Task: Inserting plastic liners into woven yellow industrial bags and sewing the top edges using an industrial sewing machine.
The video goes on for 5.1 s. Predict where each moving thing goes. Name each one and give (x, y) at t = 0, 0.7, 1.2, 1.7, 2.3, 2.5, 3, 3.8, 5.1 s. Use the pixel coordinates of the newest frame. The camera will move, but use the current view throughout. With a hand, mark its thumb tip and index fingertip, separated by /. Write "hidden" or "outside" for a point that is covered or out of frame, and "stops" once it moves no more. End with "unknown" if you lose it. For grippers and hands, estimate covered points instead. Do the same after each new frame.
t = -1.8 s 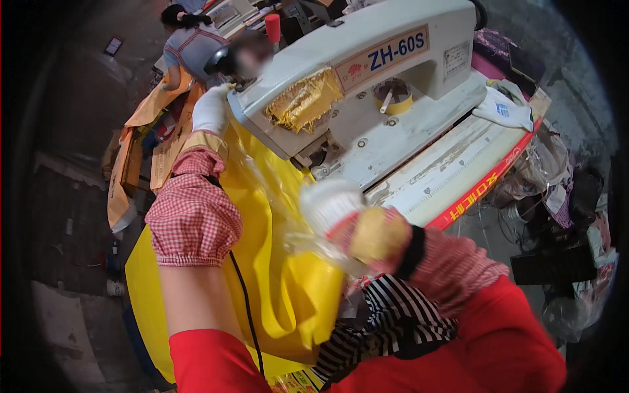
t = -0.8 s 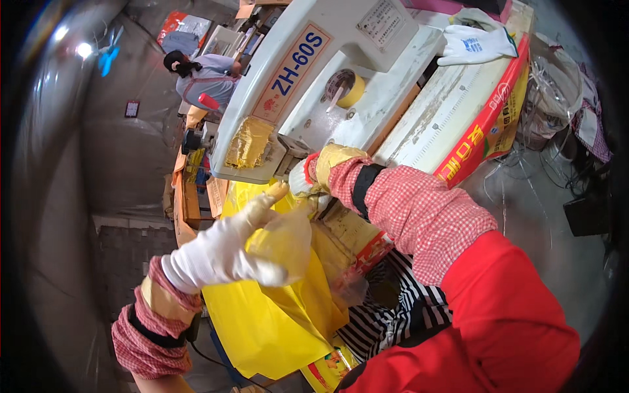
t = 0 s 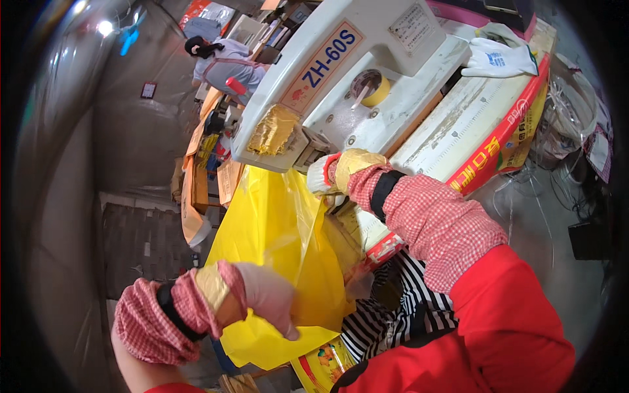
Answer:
yellow woven bag with clear liner: (280, 246) (280, 262) (280, 274) (281, 271) (274, 246) (264, 226) (269, 250) (276, 279) (278, 246)
left hand: (299, 343)/(277, 320) (371, 377)/(369, 370) (376, 384)/(372, 381) (380, 390)/(370, 384) (371, 354)/(365, 342) (344, 303)/(332, 293) (365, 350)/(361, 346) (259, 229)/(239, 210) (320, 258)/(314, 246)

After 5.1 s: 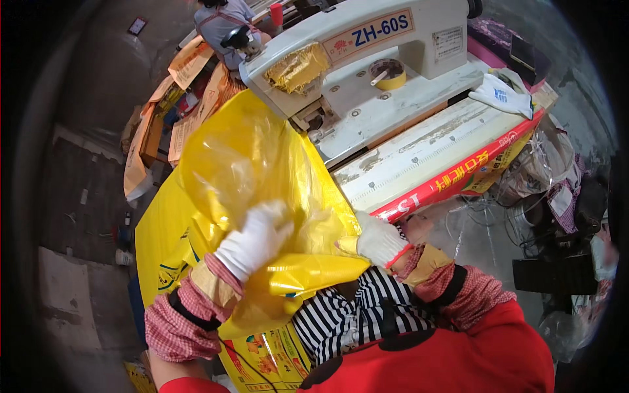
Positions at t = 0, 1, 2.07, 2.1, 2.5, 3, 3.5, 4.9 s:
yellow woven bag with clear liner: (246, 201) (216, 200) (221, 198) (221, 198) (227, 200) (229, 200) (209, 194) outside
left hand: (291, 225)/(286, 212) (265, 193)/(269, 181) (308, 191)/(305, 187) (308, 190)/(305, 185) (308, 179)/(305, 180) (311, 172)/(299, 168) (282, 163)/(282, 160) outside
right hand: (336, 245)/(342, 220) (309, 212)/(318, 191) (317, 219)/(318, 214) (318, 219)/(318, 214) (317, 220)/(319, 215) (345, 209)/(341, 205) (301, 188)/(309, 197) (243, 284)/(224, 257)

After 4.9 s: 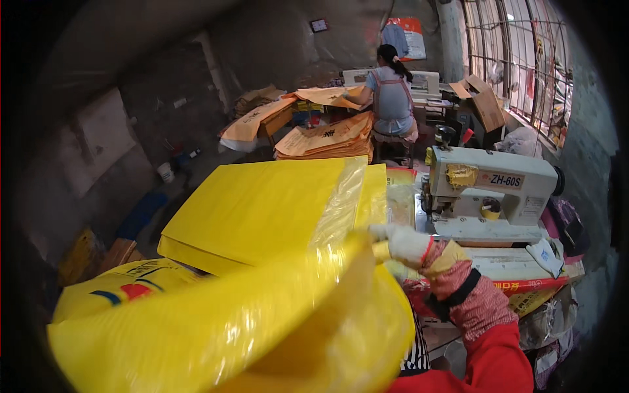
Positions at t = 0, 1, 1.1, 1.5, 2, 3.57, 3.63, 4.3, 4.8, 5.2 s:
yellow woven bag with clear liner: (246, 329) (186, 225) (130, 225) (212, 349) (244, 350) (214, 335) stops
yellow woven bag with clear liner: (265, 211) (265, 211) (265, 211) (265, 211) (265, 211) (291, 207) (291, 203) (205, 237) (204, 246) (243, 238)
left hand: (140, 291)/(145, 277) (60, 209)/(70, 203) (29, 265)/(28, 256) outside outside (321, 246)/(309, 245) (324, 245)/(314, 245) (302, 230)/(294, 229) (246, 228)/(239, 230) (309, 350)/(316, 354)
right hand: (368, 258)/(356, 237) (288, 170)/(295, 163) (243, 171)/(247, 167) (303, 316)/(300, 314) (333, 303)/(340, 296) (352, 264)/(359, 263) (355, 264)/(362, 263) (344, 289)/(335, 288) (338, 240)/(327, 240) (365, 233)/(353, 233)

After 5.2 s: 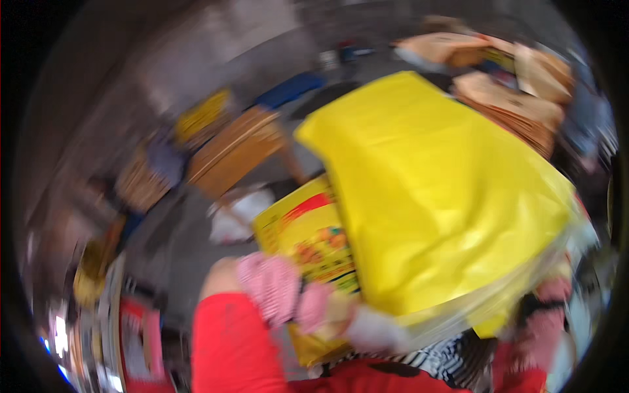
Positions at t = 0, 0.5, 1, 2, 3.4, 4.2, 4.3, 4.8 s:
yellow woven bag with clear liner: (442, 201) (434, 186) (441, 181) (435, 190) (472, 212) (472, 214) (470, 211) (469, 260)
left hand: (408, 357)/(409, 362) (540, 253)/(561, 236) (549, 230)/(559, 231) (533, 223)/(534, 219) (600, 125)/(596, 120) (597, 132)/(594, 127) (596, 130)/(590, 121) (567, 223)/(567, 222)
right hand: (524, 251)/(514, 240) (510, 227)/(517, 209) (474, 243)/(481, 229) (489, 248)/(491, 236) unknown

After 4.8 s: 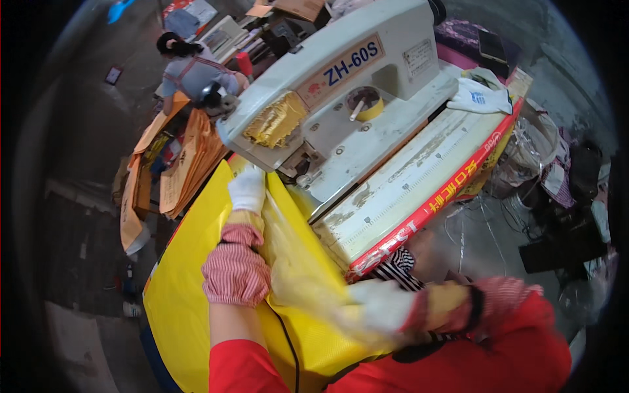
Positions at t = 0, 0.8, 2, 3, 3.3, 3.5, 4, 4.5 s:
yellow woven bag with clear liner: (290, 285) (298, 273) (308, 285) (264, 309) (258, 291) (259, 287) (261, 294) (248, 288)
left hand: (257, 173)/(257, 171) (269, 172)/(266, 161) (290, 192)/(290, 184) (365, 256)/(375, 215) (330, 219)/(329, 229) (309, 192)/(312, 208) (283, 326)/(261, 309) (250, 359)/(226, 348)
right hand: (343, 316)/(341, 310) (393, 291)/(381, 280) (406, 305)/(409, 305) (310, 191)/(310, 186) (281, 192)/(281, 190) (275, 184)/(276, 183) (301, 208)/(302, 201) (304, 215)/(306, 211)

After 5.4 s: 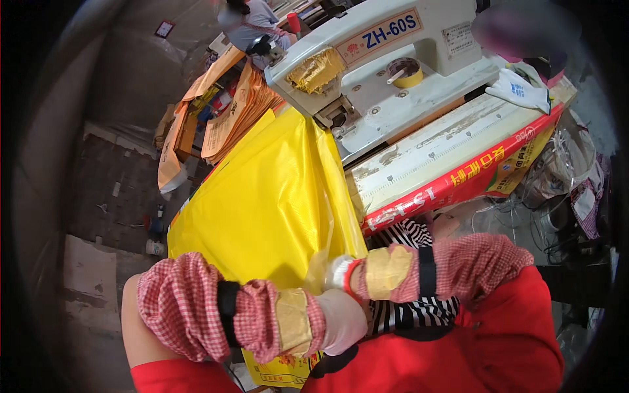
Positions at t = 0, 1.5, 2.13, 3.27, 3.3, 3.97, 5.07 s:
yellow woven bag with clear liner: (270, 211) (267, 211) (260, 199) (269, 194) (267, 193) (267, 218) (280, 195)
left hand: (346, 339)/(338, 327) (229, 236)/(227, 235) (364, 343)/(349, 329) (314, 288)/(304, 280) (313, 297)/(305, 289) (276, 184)/(283, 162) (324, 240)/(318, 227)
right hand: (324, 290)/(326, 281) (331, 168)/(334, 165) (334, 269)/(335, 261) (324, 166)/(330, 164) (324, 166)/(329, 164) (366, 181)/(361, 174) (364, 241)/(366, 234)

